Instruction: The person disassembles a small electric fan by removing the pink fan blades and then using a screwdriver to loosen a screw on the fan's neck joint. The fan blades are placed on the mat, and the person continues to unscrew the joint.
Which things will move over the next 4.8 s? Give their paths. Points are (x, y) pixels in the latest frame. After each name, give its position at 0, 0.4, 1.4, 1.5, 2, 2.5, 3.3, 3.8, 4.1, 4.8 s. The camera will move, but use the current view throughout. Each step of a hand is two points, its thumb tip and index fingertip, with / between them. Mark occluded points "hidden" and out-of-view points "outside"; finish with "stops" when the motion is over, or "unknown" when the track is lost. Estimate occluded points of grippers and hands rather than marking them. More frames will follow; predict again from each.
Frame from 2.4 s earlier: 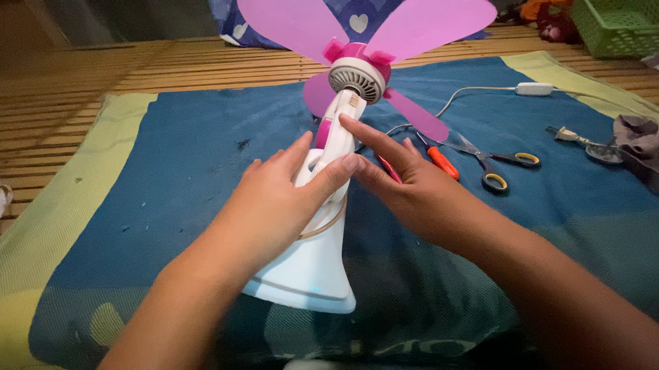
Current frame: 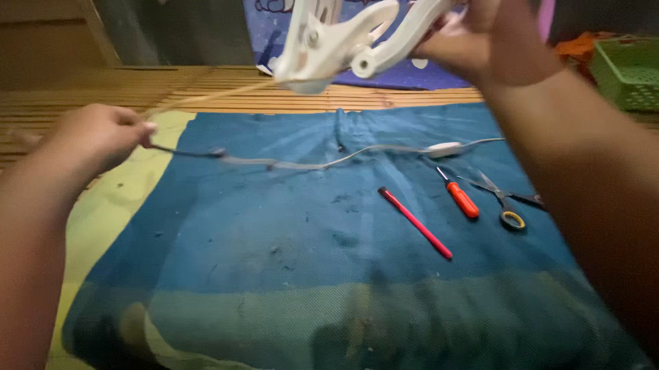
white and pink clip fan: hidden (382, 63) (455, 91) (440, 91) (358, 96) (323, 93) (349, 137) (337, 116) (324, 113) (324, 110)
pink fan blade: hidden hidden hidden hidden hidden (400, 162) (388, 244) (404, 210) (399, 185) (404, 177)
pink fan blade: hidden hidden hidden hidden hidden hidden (359, 73) (392, 45) (375, 23) (373, 14)
left hand: (150, 138)/(142, 151) (179, 182)/(149, 133) (218, 77)/(224, 63) (186, 69)/(194, 54) (328, 51)/(326, 25) (339, 105)/(339, 74) (372, 148)/(355, 140) (365, 130)/(360, 107) (403, 94)/(367, 90) (379, 76)/(341, 69)

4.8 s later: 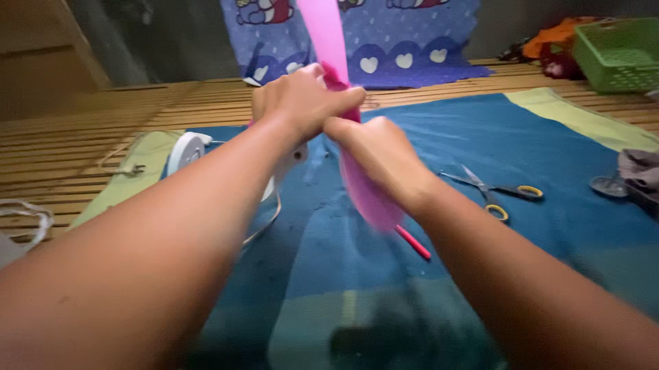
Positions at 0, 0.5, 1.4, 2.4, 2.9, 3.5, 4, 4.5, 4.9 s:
white and pink clip fan: (288, 128) (279, 120) (282, 177) (301, 155) (279, 144) (313, 148) (335, 151) (302, 132) (316, 135)
pink fan blade: (369, 190) (404, 177) (372, 212) stops
pink fan blade: (324, 31) (303, 38) (394, 199) (379, 216) (391, 210) (392, 190) (399, 183) (384, 169) (372, 168)
pink fan blade: hidden hidden hidden (309, 85) (305, 70) hidden hidden (324, 70) hidden
pink fan blade: hidden hidden (362, 82) (336, 59) (326, 51) (348, 37) (376, 49) (343, 40) (328, 31)
left hand: (341, 89)/(306, 84) (334, 96)/(287, 76) (364, 194)/(328, 144) (363, 135)/(333, 149) (362, 113)/(334, 136) (383, 103)/(353, 141) (397, 125)/(365, 142) (376, 105)/(349, 121) (367, 108)/(346, 131)
right hand: (312, 148)/(330, 167) (356, 144)/(390, 160) (351, 143)/(357, 199) (342, 174)/(352, 184) (340, 159)/(348, 175) (358, 141)/(363, 158) (370, 142)/(376, 165) (351, 138)/(357, 143) (332, 122)/(332, 138)

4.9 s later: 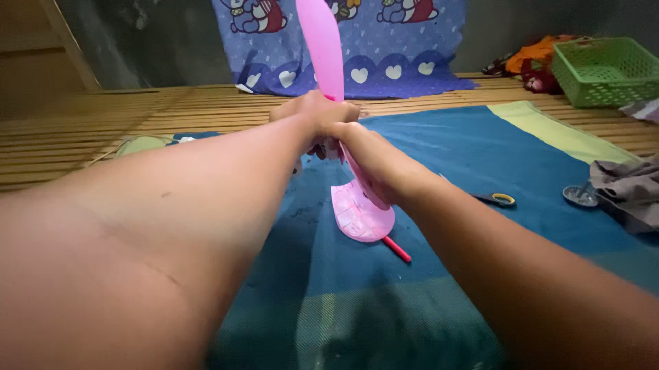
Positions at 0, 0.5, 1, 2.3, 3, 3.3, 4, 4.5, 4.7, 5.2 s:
white and pink clip fan: (309, 144) (308, 133) (246, 101) (274, 99) (282, 124) (276, 153) (276, 156) (283, 146) (268, 150) (249, 164)
pink fan blade: (362, 177) (369, 170) (341, 151) (345, 169) (343, 189) (348, 220) (347, 212) (334, 205) (309, 226) (311, 240)
pink fan blade: hidden hidden hidden hidden hidden (328, 118) (337, 115) (344, 113) (347, 113) hidden
pink fan blade: (322, 46) (327, 41) (219, 41) (202, 106) (341, 58) (347, 82) (351, 102) (357, 76) (334, 77) (315, 78)
left hand: (359, 119)/(338, 141) (363, 108)/(343, 118) (248, 38)/(250, 37) (272, 53)/(268, 62) (348, 113)/(319, 138) (367, 140)/(354, 166) (366, 152)/(358, 166) (349, 152)/(330, 133) (333, 167)/(284, 118) (326, 191)/(327, 207)
right hand: (324, 132)/(325, 147) (339, 134)/(341, 143) (312, 134)/(321, 92) (303, 136)/(332, 108) (326, 143)/(321, 154) (326, 182)/(325, 189) (322, 171)/(315, 186) (355, 145)/(355, 193) (327, 139)/(326, 170) (294, 119)/(293, 147)

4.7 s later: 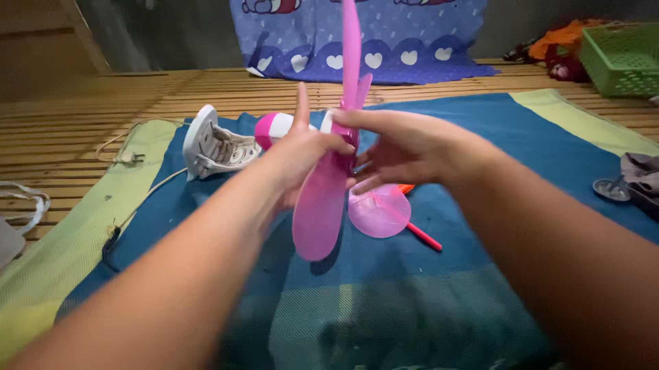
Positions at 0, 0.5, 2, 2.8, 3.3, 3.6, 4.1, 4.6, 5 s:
white and pink clip fan: (280, 129) (261, 143) (355, 57) (333, 105) (301, 126) (295, 142) (299, 145) (300, 138) (281, 88)
pink fan blade: (320, 209) (320, 223) (321, 198) (333, 211) (338, 217) (355, 228) (350, 235) (353, 220) (356, 161)
pink fan blade: (364, 90) hidden (477, 49) hidden hidden (345, 94) (346, 116) (347, 108) (362, 104)
pink fan blade: (351, 51) (331, 52) (498, 154) (444, 79) (365, 53) (374, 59) (388, 82) (388, 71) (318, 3)
left hand: (347, 148)/(296, 96) (340, 173)/(339, 189) (363, 174)/(361, 137) (361, 194)/(356, 200) (362, 174)/(367, 187) (379, 166)/(377, 170) (380, 143)/(381, 148) (376, 169)/(374, 197) outside/(309, 57)
right hand: (342, 118)/(340, 152) (307, 97)/(306, 127) (414, 66)/(360, 103) (381, 107)/(356, 123) (336, 110)/(369, 70) (343, 103)/(349, 109) (335, 135)/(344, 129) (338, 122)/(345, 108) (307, 63)/(338, 10)

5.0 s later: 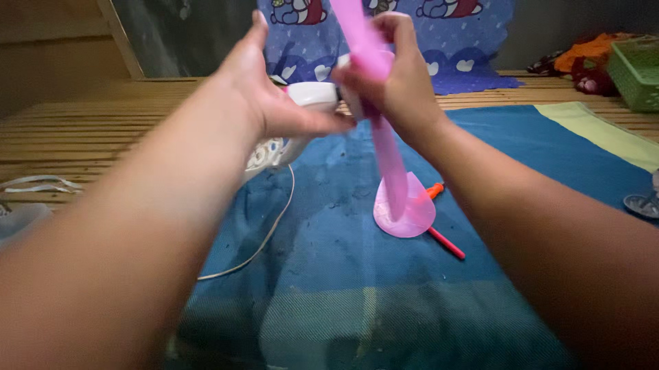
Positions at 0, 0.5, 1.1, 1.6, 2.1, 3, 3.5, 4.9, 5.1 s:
white and pink clip fan: (314, 100) (369, 40) (348, 94) (325, 113) (339, 99) (430, 111) (407, 114) (424, 109) (413, 108)
pink fan blade: (405, 208) (405, 208) (405, 208) (405, 208) (405, 208) (405, 208) (405, 208) (421, 173) (335, 196)
pink fan blade: (389, 170) (341, 127) (273, 64) (252, 98) (294, 126) (386, 271) stops
pink fan blade: (388, 116) (423, 110) (357, 179) (355, 188) (368, 177) (419, 149) (421, 157) (314, 214) (314, 214)
pink fan blade: (353, 23) (395, 55) (442, 92) (434, 95) (436, 97) (500, 169) (475, 194) (494, 167) (466, 172)
left hand: (268, 16)/(342, 72) (363, 56)/(376, 59) (352, 138)/(347, 118) (315, 136)/(290, 86) (325, 160)/(298, 123) (443, 167)/(395, 115) (445, 177)/(407, 134) (447, 204)/(386, 136) (361, 199)/(331, 149)
right hand: (341, 77)/(371, 28) (365, 47)/(372, 7) (343, 124)/(354, 57) (332, 135)/(328, 79) (373, 107)/(374, 83) (421, 94)/(437, 90) (414, 108)/(437, 96) (422, 87)/(444, 78) (416, 75)/(425, 94)

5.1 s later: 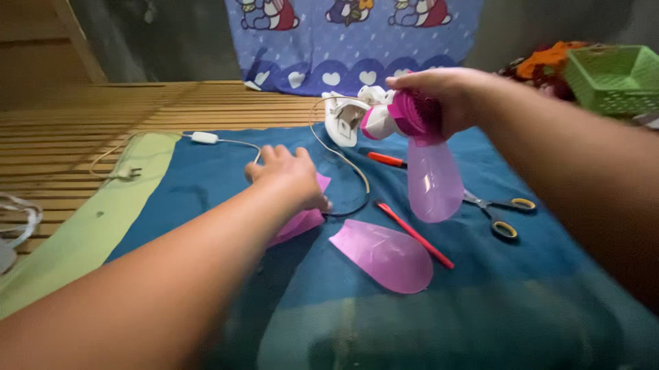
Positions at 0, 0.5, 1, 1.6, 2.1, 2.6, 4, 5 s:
white and pink clip fan: (383, 118) (381, 126) (389, 157) (374, 143) (367, 152) (408, 175) (377, 106) (341, 60)
pink fan blade: (307, 206) hidden hidden hidden hidden (285, 212) stops
pink fan blade: (433, 180) (378, 190) (386, 218) (390, 223) (391, 229) (372, 190) (372, 170) (364, 138)
left hand: (334, 208)/(303, 157) (401, 155)/(410, 174) (413, 197)/(411, 217) (419, 199)/(423, 210) (413, 202)/(412, 215) (403, 192)/(395, 207) (396, 152)/(405, 158) (382, 99)/(382, 101)
right hand: (385, 87)/(394, 105) (420, 86)/(388, 109) (403, 141)/(421, 155) (405, 133)/(409, 132) (402, 149)/(406, 144) (415, 140)/(413, 150) (371, 86)/(379, 86) (375, 60)/(422, 26)

